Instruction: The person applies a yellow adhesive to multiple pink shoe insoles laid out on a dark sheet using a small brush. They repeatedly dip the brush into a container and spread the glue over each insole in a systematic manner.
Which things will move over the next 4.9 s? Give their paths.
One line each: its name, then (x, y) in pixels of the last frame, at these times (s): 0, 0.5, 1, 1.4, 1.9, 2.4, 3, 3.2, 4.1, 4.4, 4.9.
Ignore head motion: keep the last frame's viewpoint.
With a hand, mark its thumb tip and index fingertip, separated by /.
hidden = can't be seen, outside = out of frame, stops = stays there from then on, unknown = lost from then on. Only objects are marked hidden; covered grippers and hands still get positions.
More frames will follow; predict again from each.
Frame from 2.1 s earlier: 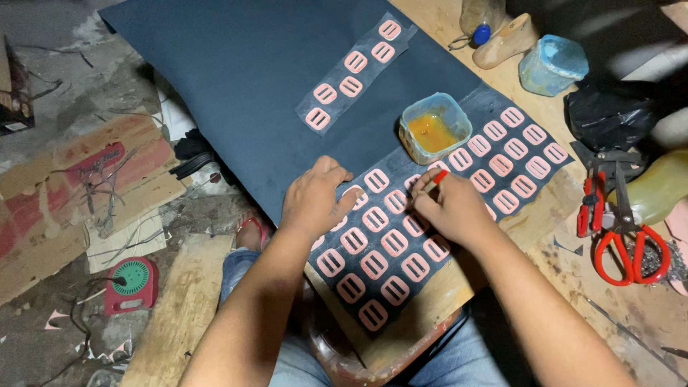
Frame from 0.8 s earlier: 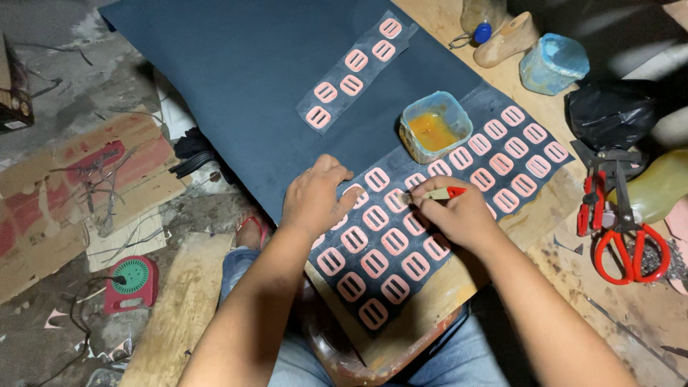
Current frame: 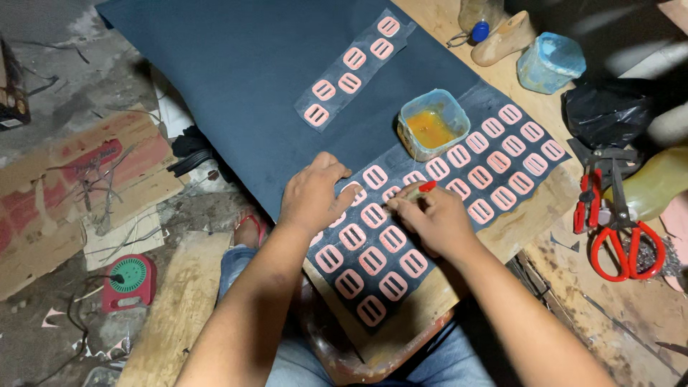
small glue brush with red-tipped handle: (415, 192) (398, 200) (381, 243) (382, 243) (437, 107) (448, 164) (433, 171) (429, 165) (454, 178) (421, 178) (441, 178)
right hand: (393, 202)/(398, 204) (379, 207)/(385, 204) (369, 250)/(362, 239) (363, 248)/(361, 244) (426, 111)/(437, 105) (441, 162)/(435, 167) (419, 174)/(436, 180) (416, 167)/(429, 172) (444, 182)/(444, 178) (413, 184)/(412, 175) (430, 186)/(430, 185)

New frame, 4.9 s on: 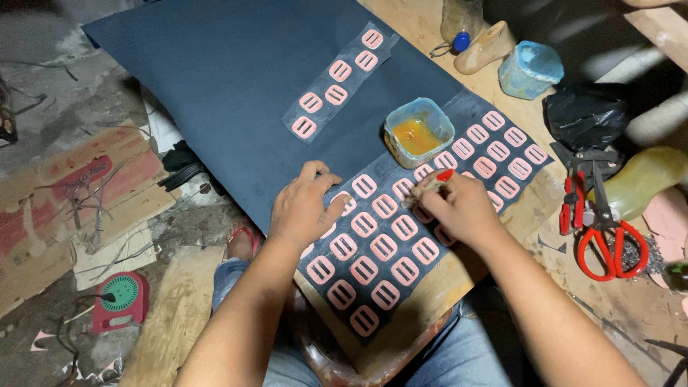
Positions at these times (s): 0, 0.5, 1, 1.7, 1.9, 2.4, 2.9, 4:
small glue brush with red-tipped handle: (430, 185) (426, 178) (441, 180) (425, 186) (442, 185) (431, 196) (406, 168) (467, 242)
left hand: (346, 198)/(338, 181) (344, 199)/(336, 183) (346, 198)/(337, 182) (344, 199)/(335, 183) (345, 199)/(335, 182) (345, 198)/(336, 181) (345, 198)/(336, 182) (335, 183)/(322, 164)
right hand: (419, 193)/(419, 192) (414, 181)/(415, 188) (431, 184)/(430, 185) (416, 188)/(412, 185) (434, 190)/(431, 179) (423, 199)/(416, 188) (395, 179)/(406, 171) (476, 234)/(459, 237)

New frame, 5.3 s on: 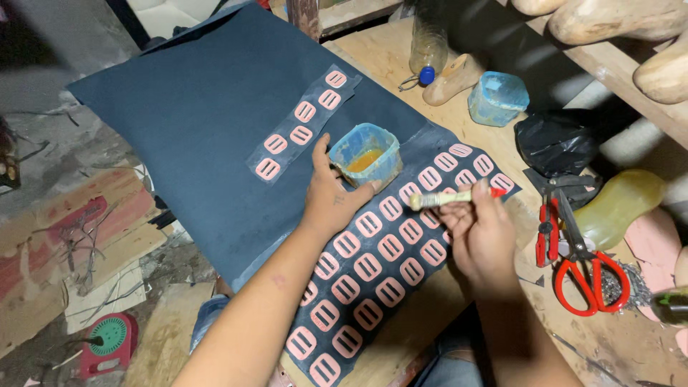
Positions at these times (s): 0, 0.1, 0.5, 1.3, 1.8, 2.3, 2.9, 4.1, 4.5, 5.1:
small glue brush with red-tipped handle: (457, 197) (452, 216) (445, 212) (406, 166) (411, 193) (403, 188) (418, 214) (421, 218) (419, 216) (423, 221)
open blue tub of yellow glue: (365, 157) (363, 155) (347, 146) stops
left hand: (377, 185)/(325, 135) (373, 180)/(322, 133) (356, 180)/(308, 128) (303, 198)/(302, 192) stops
right hand: (486, 180)/(466, 187) (477, 203)/(456, 206) (452, 206)/(448, 201) (393, 171)/(413, 172) (401, 192)/(415, 196) (396, 187)/(410, 190) (409, 213)/(417, 214) (420, 229)/(415, 226) (418, 224)/(410, 220) (419, 222)/(420, 218)

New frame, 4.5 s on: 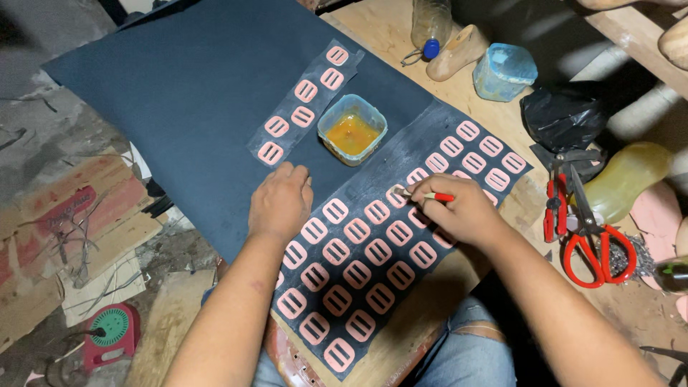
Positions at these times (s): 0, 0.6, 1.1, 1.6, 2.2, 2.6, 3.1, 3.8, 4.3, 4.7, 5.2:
small glue brush with red-tipped handle: (426, 196) (430, 200) (429, 175) (437, 166) (405, 194) (419, 188) (436, 185) (411, 208) (397, 185) (359, 119) (462, 150)
right hand: (425, 204)/(416, 200) (426, 202)/(426, 197) (422, 181)/(427, 173) (430, 169)/(432, 158) (400, 203)/(400, 193) (417, 194)/(415, 185) (429, 191)/(433, 180) (398, 211)/(405, 212) (387, 188)/(393, 181) (350, 126)/(361, 116) (444, 152)/(453, 152)

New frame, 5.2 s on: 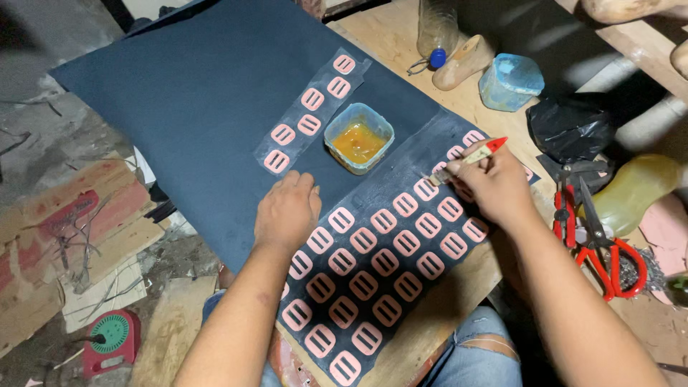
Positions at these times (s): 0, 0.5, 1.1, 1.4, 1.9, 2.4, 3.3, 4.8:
small glue brush with red-tipped handle: (469, 160) (439, 162) (464, 167) (444, 163) (444, 166) (459, 186) (460, 158) (460, 182)
right hand: (451, 161)/(459, 161) (425, 174)/(434, 175) (451, 169)/(462, 164) (432, 172)/(439, 168) (428, 178)/(444, 170) (447, 196)/(446, 193) (445, 168)/(456, 165) (445, 187)/(442, 183)

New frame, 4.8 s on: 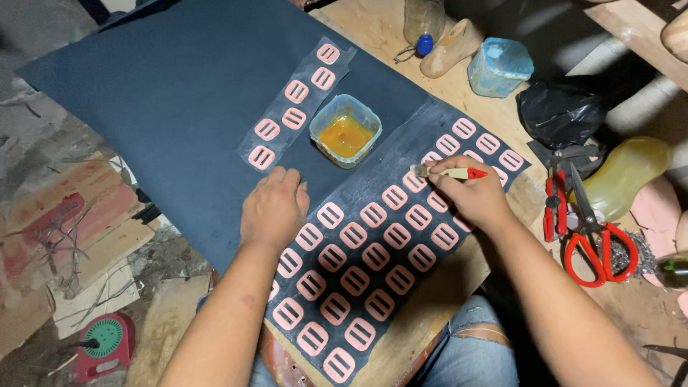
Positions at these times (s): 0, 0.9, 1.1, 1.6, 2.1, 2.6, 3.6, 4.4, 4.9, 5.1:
small glue brush with red-tipped handle: (451, 172) (438, 171) (423, 161) (457, 140) (358, 121) (511, 139) (441, 140) (449, 142) (444, 136) (431, 134)
right hand: (436, 177)/(433, 173) (418, 181)/(422, 183) (406, 171)/(414, 175) (441, 143)/(446, 152) (348, 134)/(359, 124) (491, 144)/(488, 146) (429, 152)/(448, 156) (440, 154)/(448, 156) (430, 149)/(438, 154) (420, 145)/(434, 150)

